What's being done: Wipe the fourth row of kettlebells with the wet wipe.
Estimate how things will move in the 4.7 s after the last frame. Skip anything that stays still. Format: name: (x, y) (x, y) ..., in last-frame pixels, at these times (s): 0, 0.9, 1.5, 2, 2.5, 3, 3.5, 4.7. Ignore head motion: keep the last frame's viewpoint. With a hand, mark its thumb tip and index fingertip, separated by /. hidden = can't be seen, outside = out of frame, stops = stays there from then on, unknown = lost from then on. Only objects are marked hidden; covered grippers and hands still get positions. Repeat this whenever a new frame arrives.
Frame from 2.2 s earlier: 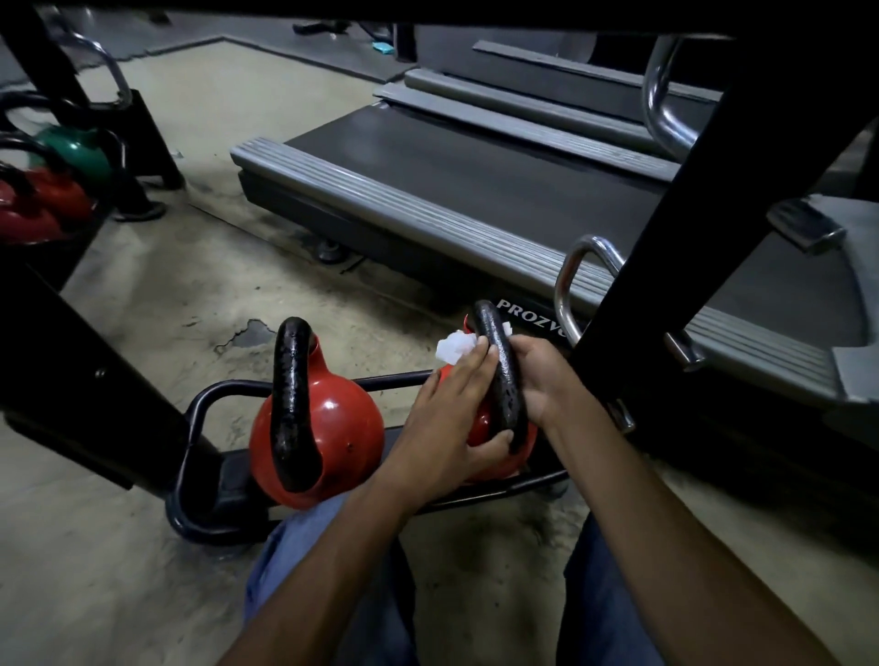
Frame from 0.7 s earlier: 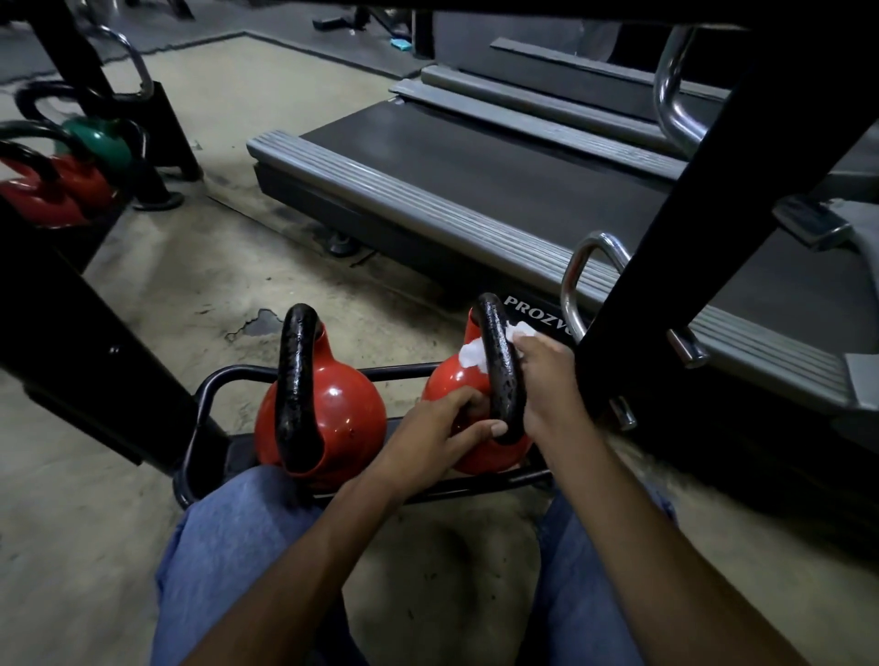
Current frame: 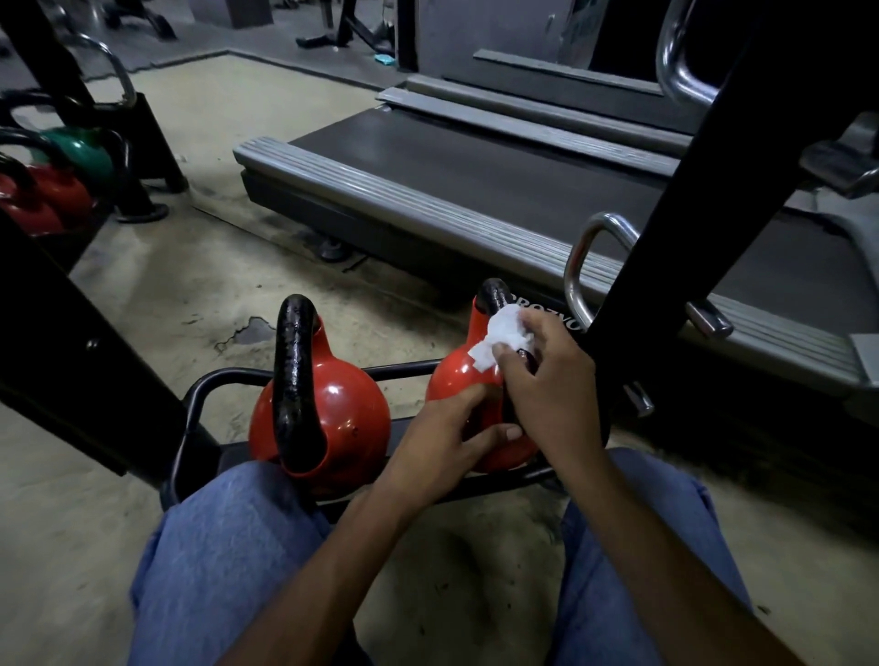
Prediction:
white wet wipe: (503, 336) (516, 311) (513, 360) (534, 380) (506, 361) (532, 389) (536, 387) (537, 395)
left hand: (516, 425)/(512, 397) (518, 423)/(510, 399) (517, 431)/(512, 389) (520, 431)/(499, 373) (488, 442)/(501, 397) (496, 438)/(491, 378) (496, 437)/(495, 382) (494, 432)/(490, 370)
right hand: (504, 345)/(512, 316) (519, 314)/(501, 321) (527, 380)/(511, 350) (545, 398)/(529, 370) (498, 423)/(509, 402) (540, 416)/(536, 374) (548, 387)/(520, 382) (539, 407)/(548, 370)

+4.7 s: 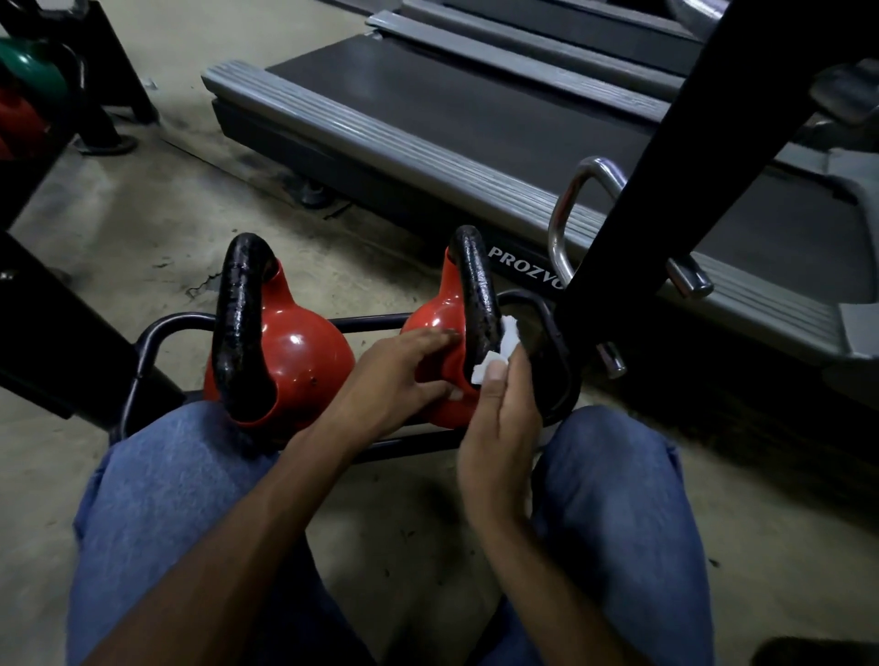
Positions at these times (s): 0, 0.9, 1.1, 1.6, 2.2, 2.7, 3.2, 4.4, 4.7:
white wet wipe: (500, 352) (444, 260) (444, 255) (445, 245) (465, 318) (490, 334) hidden (471, 348) (460, 352)
left hand: (457, 388)/(458, 324) (462, 397)/(464, 323) (473, 406)/(461, 293) (472, 404)/(453, 286) (468, 403)/(422, 274) (466, 397)/(424, 269) (470, 402)/(422, 273) (473, 401)/(456, 339) (461, 398)/(423, 303)
right hand: (501, 364)/(515, 325) (452, 250)/(459, 275) (444, 240)/(454, 254) (446, 244)/(471, 258) (490, 289)/(450, 317) (489, 354)/(495, 309) (426, 297)/(465, 290) (479, 381)/(478, 335) (471, 364)/(462, 356)

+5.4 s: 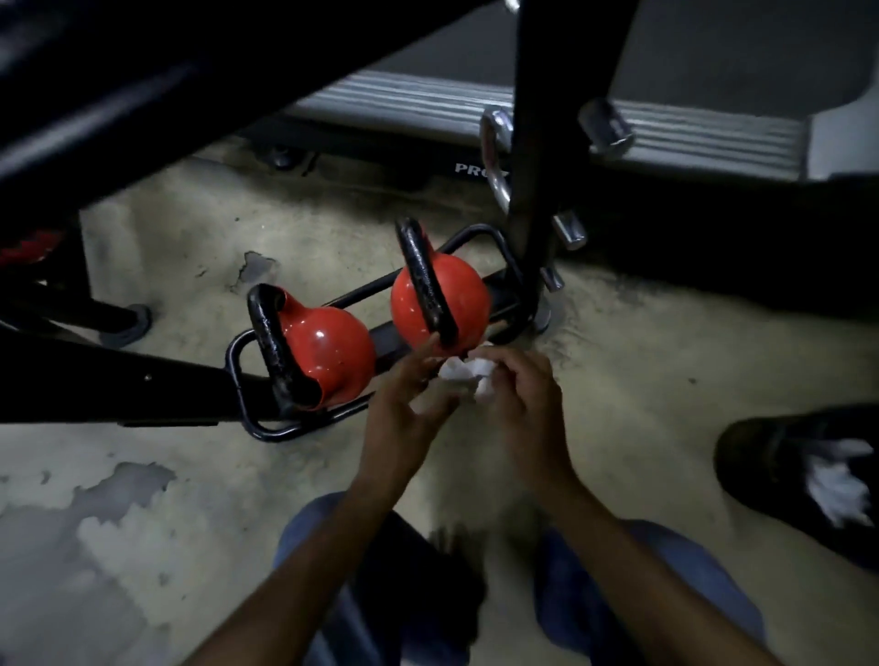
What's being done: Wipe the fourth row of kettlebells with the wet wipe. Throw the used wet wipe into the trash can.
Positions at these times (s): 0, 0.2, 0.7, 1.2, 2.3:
white wet wipe: (468, 373) (517, 450) hidden hidden outside
left hand: (465, 393)/(445, 338) (544, 493)/(543, 431) unknown
right hand: (494, 364)/(471, 360) (530, 441)/(507, 428) unknown

